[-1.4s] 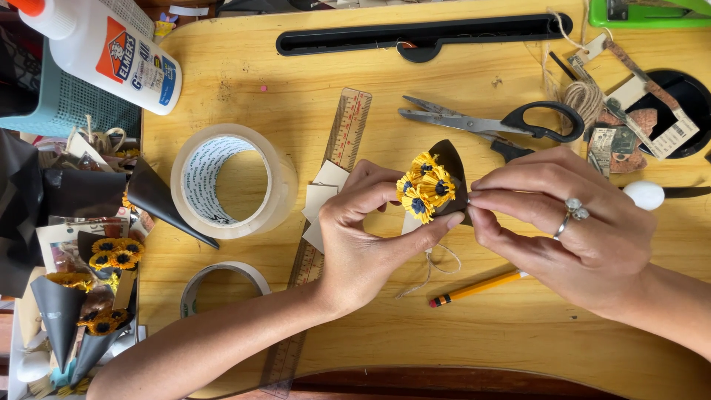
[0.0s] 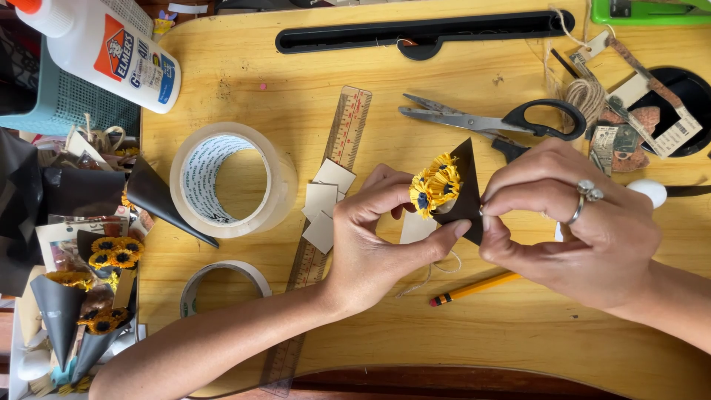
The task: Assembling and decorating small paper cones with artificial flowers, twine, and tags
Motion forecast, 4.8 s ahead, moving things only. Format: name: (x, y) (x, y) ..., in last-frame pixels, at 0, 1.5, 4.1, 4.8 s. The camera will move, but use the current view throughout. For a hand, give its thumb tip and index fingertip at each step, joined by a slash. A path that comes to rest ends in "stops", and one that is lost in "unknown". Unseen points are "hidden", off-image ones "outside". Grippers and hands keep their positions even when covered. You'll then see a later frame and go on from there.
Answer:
black paper cone with sunflowers: (453, 192) (354, 218) (424, 183) (464, 69)
short piece of jute twine: (438, 267) (438, 267) (509, 143) (554, 86)
small white tape backing strip: (482, 209) (463, 230) (483, 240) (483, 240)
left hand: (462, 226)/(451, 202) (368, 244)/(349, 210) (462, 221)/(375, 178) (499, 114)/(422, 89)
right hand: (477, 205)/(487, 205) (487, 231)/(470, 216) (575, 124)/(566, 77) (548, 43)/(566, 12)

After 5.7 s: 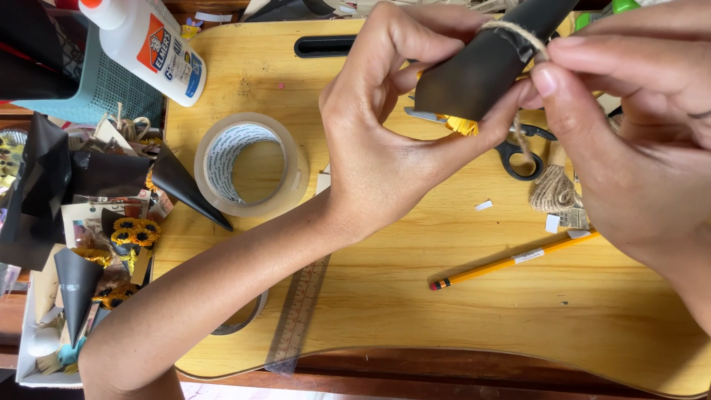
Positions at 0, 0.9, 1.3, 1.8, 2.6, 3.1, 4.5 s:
black paper cone with sunflowers: (489, 67) (482, 86) (502, 135) (512, 159) (480, 127) (530, 40) (462, 202)
short piece of jute twine: (527, 39) (498, 64) (511, 127) (506, 157) (508, 112) (573, 109) (482, 199)
left hand: (524, 100)/(463, 69) (503, 118)/(447, 85) (488, 166)/(456, 138) (485, 167)/(467, 163) (512, 155)/(463, 121) (482, 52)/(482, 19) (441, 228)/(457, 169)
right hand: (548, 68)/(569, 48) (523, 102)/(520, 90) (595, 134)/(544, 143) (562, 176)/(533, 187) (546, 157)/(538, 78) (518, 83)/(529, 35) (506, 245)/(519, 195)

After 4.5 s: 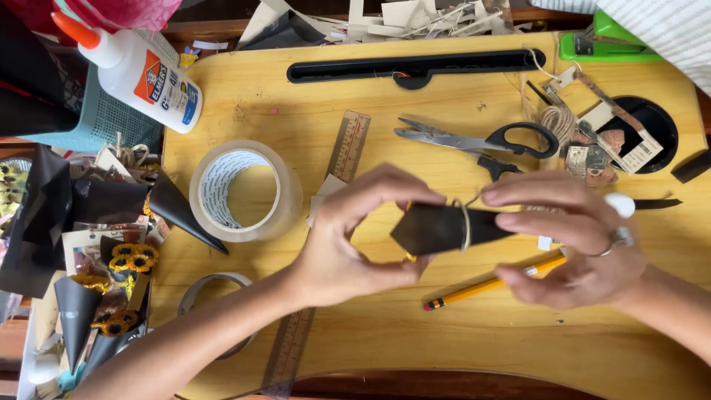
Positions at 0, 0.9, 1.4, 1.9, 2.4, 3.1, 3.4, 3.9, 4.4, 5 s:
black paper cone with sunflowers: (447, 228) (442, 265) (440, 255) (438, 259) (439, 263) (439, 232) (448, 219) (435, 204) (431, 199) (440, 209)
cream paper tag with hole: hidden hidden hidden hidden hidden hidden (422, 276) (447, 265) (426, 253) (439, 258)
short piece of jute twine: (465, 226) (454, 257) (452, 248) (454, 246) (456, 251) (453, 231) (459, 220) (460, 231) (458, 224) (444, 243)
left hand: (426, 254)/(438, 199) (441, 265)/(440, 240) (439, 259)/(439, 233) (443, 261)/(441, 233) (442, 258)/(442, 238) (436, 252)/(429, 196) (432, 248)/(433, 186) (430, 226)/(435, 180) (422, 218)/(429, 183) (432, 224)/(444, 228)
right hand: (493, 268)/(502, 220) (454, 281)/(460, 253) (459, 278)/(457, 253) (454, 281)/(460, 249) (452, 278)/(458, 248) (475, 252)/(471, 215) (481, 240)/(475, 208) (471, 235)/(444, 249) (472, 242)/(469, 190) (454, 252)/(460, 241)

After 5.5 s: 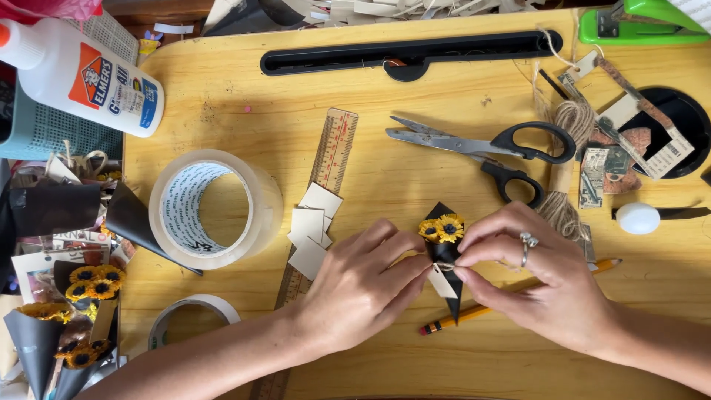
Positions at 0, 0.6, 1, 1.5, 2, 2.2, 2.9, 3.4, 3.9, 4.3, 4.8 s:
black paper cone with sunflowers: (446, 247) (427, 247) (425, 245) (433, 245) (435, 248) (433, 247) (437, 232) (426, 241) (433, 259) (438, 254) (434, 246)
cream paper tag with hole: (441, 283) (412, 272) (404, 264) hidden hidden hidden (418, 241) (402, 249) (408, 276) (415, 278) (417, 273)
short piece of jute twine: (444, 266) (438, 243) (431, 245) (437, 249) (445, 254) (448, 253) (442, 232) (433, 245) (441, 264) (445, 261) (447, 257)
left hand: (423, 266)/(425, 263) (399, 264)/(390, 265) (403, 249)/(411, 239) (423, 269)/(429, 249) (423, 270)/(434, 262) (429, 274)/(434, 261) (391, 220)/(405, 218) (379, 205)/(385, 221) (424, 266)/(432, 221) (425, 271)/(434, 217) (427, 266)/(435, 213)
right hand: (459, 271)/(461, 265) (472, 262)/(480, 262) (453, 273)/(470, 247) (462, 254)/(456, 240) (462, 259)/(457, 246) (467, 252)/(463, 241) (481, 240)/(489, 241) (467, 254)/(475, 253) (446, 288)/(456, 245) (458, 267)/(461, 234) (455, 270)/(457, 229)

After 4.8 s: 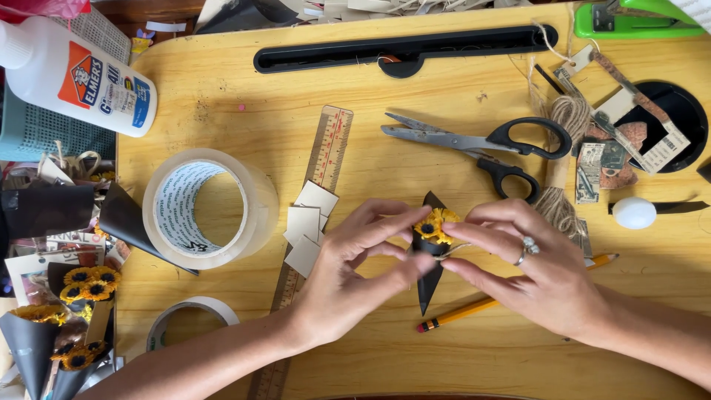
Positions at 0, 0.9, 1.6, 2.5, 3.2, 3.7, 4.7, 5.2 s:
black paper cone with sunflowers: (431, 244) (424, 233) (428, 220) (421, 235) (406, 229) (422, 241) (421, 223) (435, 228)
cream paper tag with hole: (414, 272) (417, 264) (445, 248) (431, 274) (430, 265) (430, 272) (431, 287) (414, 291)
short piece of jute twine: (443, 256) (439, 266) (446, 239) (460, 252) (426, 263) (445, 287) (449, 261) (442, 272)
left hand: (424, 265)/(431, 211) (436, 278)/(409, 185) (420, 256)/(410, 195) (440, 283)/(440, 206) (429, 271)/(420, 227) (435, 283)/(422, 219) (430, 269)/(416, 227) (434, 275)/(447, 241)
right hand: (453, 268)/(453, 227) (451, 261)/(461, 228) (462, 263)/(465, 254) (464, 278)/(455, 259) (480, 305)/(469, 293) (438, 283)/(445, 258) (449, 286)/(452, 247) (450, 270)/(458, 249)

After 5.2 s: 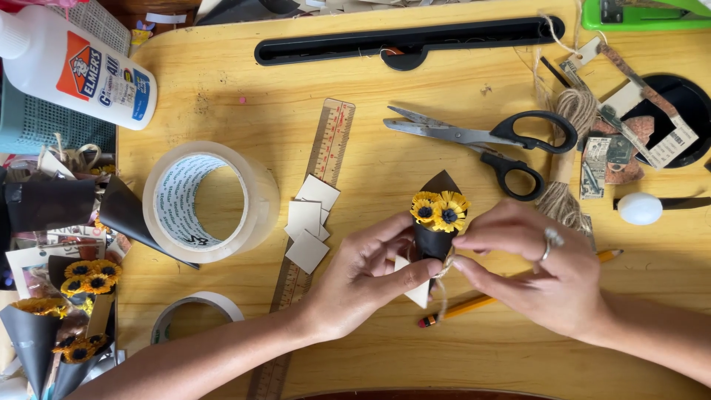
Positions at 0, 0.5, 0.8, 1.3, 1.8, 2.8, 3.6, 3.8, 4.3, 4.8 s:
black paper cone with sunflowers: (438, 222) (444, 225) (434, 221) (400, 202) (365, 168) (432, 219) stops
cream paper tag with hole: (416, 286) (421, 288) (429, 286) (416, 265) (454, 259) (485, 286) (528, 267) (502, 268) (492, 249) (492, 249)
short piece of jute twine: (444, 267) (458, 264) (467, 226) (448, 252) (416, 229) (454, 249) (499, 258) (488, 250) stops
left hand: (437, 270)/(450, 236) (433, 269)/(447, 227) (428, 266)/(431, 231) (420, 244)/(404, 210) (386, 207)/(368, 173) (408, 263)/(368, 274) (481, 266)/(493, 259) (466, 251)/(480, 249) stops
right hand: (453, 265)/(461, 244) (478, 246)/(478, 235) (511, 212)/(500, 207) (427, 312)/(454, 270) (479, 262)/(482, 259) (500, 288)/(504, 292) (545, 245)/(531, 241) (525, 251)/(511, 245) (516, 233)/(502, 226) (516, 234)/(501, 226)

